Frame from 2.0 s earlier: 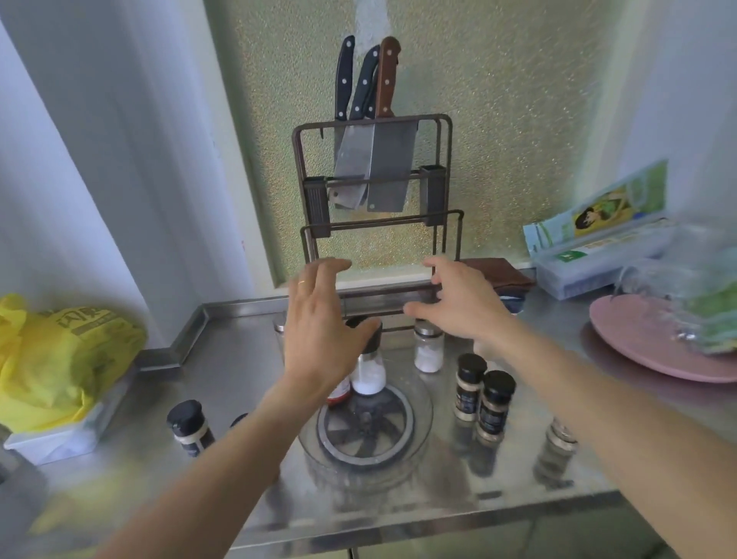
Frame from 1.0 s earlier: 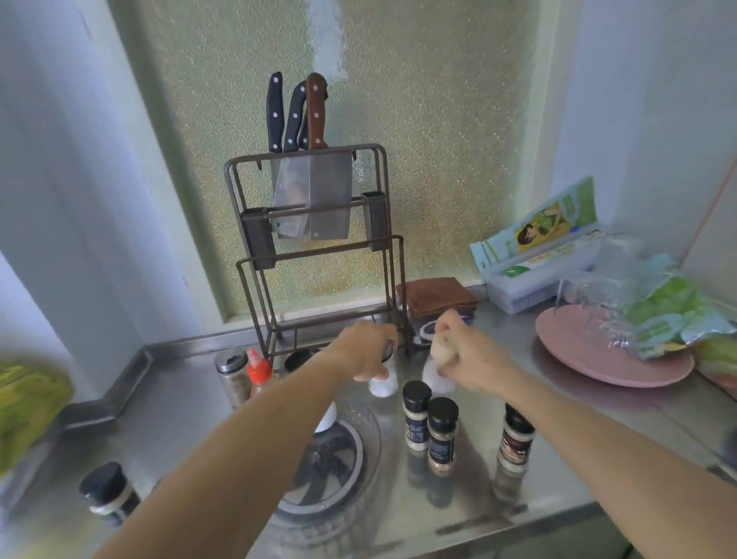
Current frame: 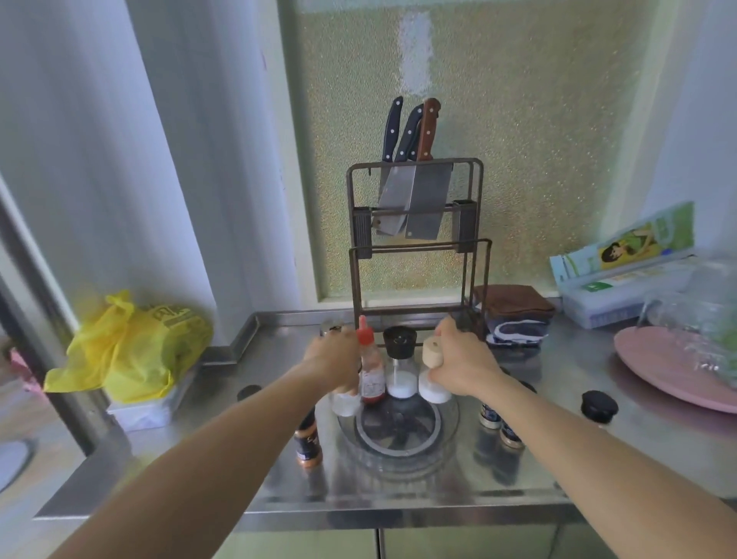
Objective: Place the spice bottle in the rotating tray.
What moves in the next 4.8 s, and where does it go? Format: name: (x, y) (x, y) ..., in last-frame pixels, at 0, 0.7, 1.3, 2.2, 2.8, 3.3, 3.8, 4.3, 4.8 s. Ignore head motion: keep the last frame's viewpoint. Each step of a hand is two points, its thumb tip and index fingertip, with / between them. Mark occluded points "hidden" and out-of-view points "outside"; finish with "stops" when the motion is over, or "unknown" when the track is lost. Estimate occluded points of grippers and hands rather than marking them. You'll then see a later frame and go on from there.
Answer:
metal-lid shaker with white salt: (346, 395) (359, 396) (355, 380) stops
metal-lid shaker with brown spice: (330, 332) (330, 332) (330, 332) (304, 315) (364, 371) (361, 421) (351, 411) (350, 386) (350, 386)
black-capped jar of pale spice: (489, 414) (489, 414) (489, 414) (491, 394) (464, 363) (388, 424) (370, 427) stops
black-capped jar of white spice: (249, 394) (249, 394) (249, 394) (249, 394) (249, 394) (249, 394) (249, 394) (256, 423) (260, 378)
black-capped jar of orange spice: (307, 440) (307, 440) (307, 440) (307, 440) (307, 440) (307, 440) (307, 440) (297, 437) (301, 412)
left hand: (355, 385)/(350, 350) (366, 392)/(357, 366) (319, 332)/(314, 307) (312, 318)/(310, 293) (372, 375)/(384, 333) (362, 410)/(386, 374) (341, 398)/(383, 358) (241, 414)/(282, 387) (259, 380)/(261, 365)
right hand: (437, 372)/(441, 331) (433, 385)/(439, 351) (463, 362)/(466, 329) (484, 394)/(487, 377) (459, 367)/(460, 334) (381, 420)/(386, 398) (363, 425)/(374, 403) (295, 415)/(301, 388) (295, 401)/(304, 376)

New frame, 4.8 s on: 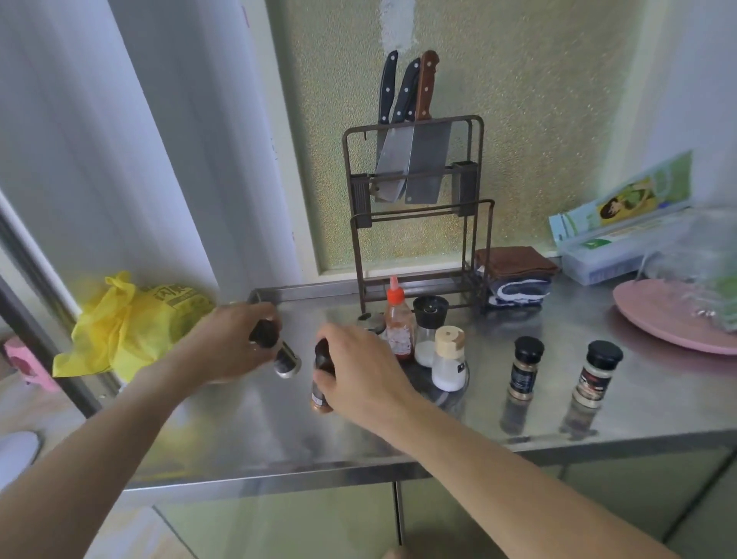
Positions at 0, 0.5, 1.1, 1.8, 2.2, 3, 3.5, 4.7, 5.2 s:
clear rotating tray: (434, 392) (434, 392) (434, 392) (434, 392) (434, 392) (434, 392) (434, 392) (434, 392) (412, 411)
black-capped jar of white spice: (275, 348) (407, 346) (414, 392) stops
black-capped jar of orange spice: (322, 377) (446, 355) (441, 382) stops
black-capped jar of tan spice: (524, 369) (524, 369) (524, 369) (530, 372) (533, 373) (459, 272) (393, 313) (395, 349) (395, 349)
black-capped jar with red-brown label: (597, 375) (597, 375) (597, 375) (597, 375) (606, 373) (524, 276) (416, 309) (419, 342) (419, 342)
left hand: (274, 351)/(275, 336) (403, 336)/(413, 324) (415, 383)/(420, 363) (475, 347)/(458, 308) (540, 369)/(556, 336) (461, 273)/(471, 235) (395, 307)/(393, 285) (338, 326)/(340, 316) (363, 381)/(365, 378)
right hand: (315, 367)/(321, 343) (439, 350)/(450, 316) (430, 376)/(437, 343) (486, 359)/(493, 324) (594, 370)/(596, 340) (513, 271)/(522, 235) (409, 304)/(408, 273) (489, 328)/(487, 322) (457, 392)/(457, 369)

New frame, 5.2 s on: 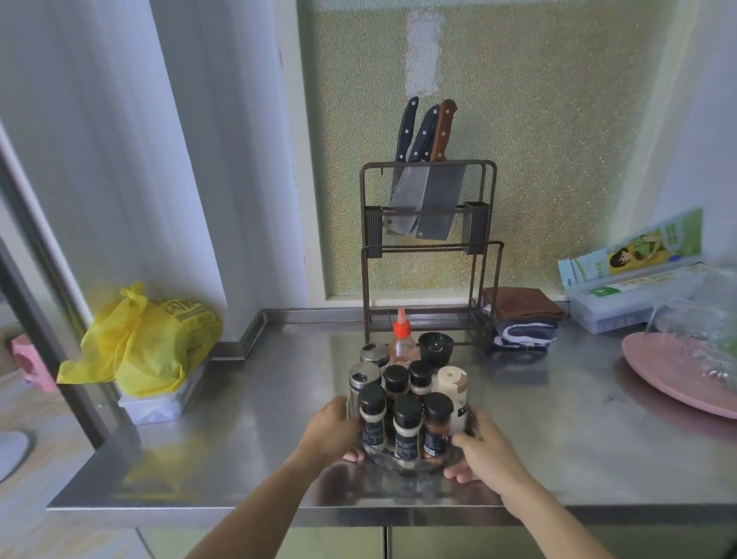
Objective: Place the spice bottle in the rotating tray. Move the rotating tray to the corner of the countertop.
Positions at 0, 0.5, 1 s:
clear rotating tray: (408, 453) (379, 430) (290, 365)
metal-lid shaker with white salt: (374, 356) (349, 342) (264, 308)
beige-capped white seasoning bottle: (453, 394) (422, 371) (325, 313)
metal-lid shaker with brown spice: (362, 380) (339, 369) (257, 331)
black-capped jar of pale spice: (373, 418) (350, 403) (270, 352)
black-capped jar of white spice: (407, 430) (384, 410) (298, 351)
black-capped jar of orange spice: (436, 426) (411, 405) (318, 342)
black-capped jar of tan spice: (395, 384) (371, 368) (285, 324)
black-capped jar with red-brown label: (420, 378) (395, 360) (305, 315)
red-nozzle squeeze bottle: (403, 341) (359, 320) (263, 275)
black-topped salt grinder: (435, 350) (407, 333) (312, 292)
left hand: (360, 415)/(362, 411) (336, 396)/(344, 392) (257, 346)/(267, 349)
right hand: (456, 434)/(457, 410) (431, 413)/(426, 384) (342, 348)/(328, 337)

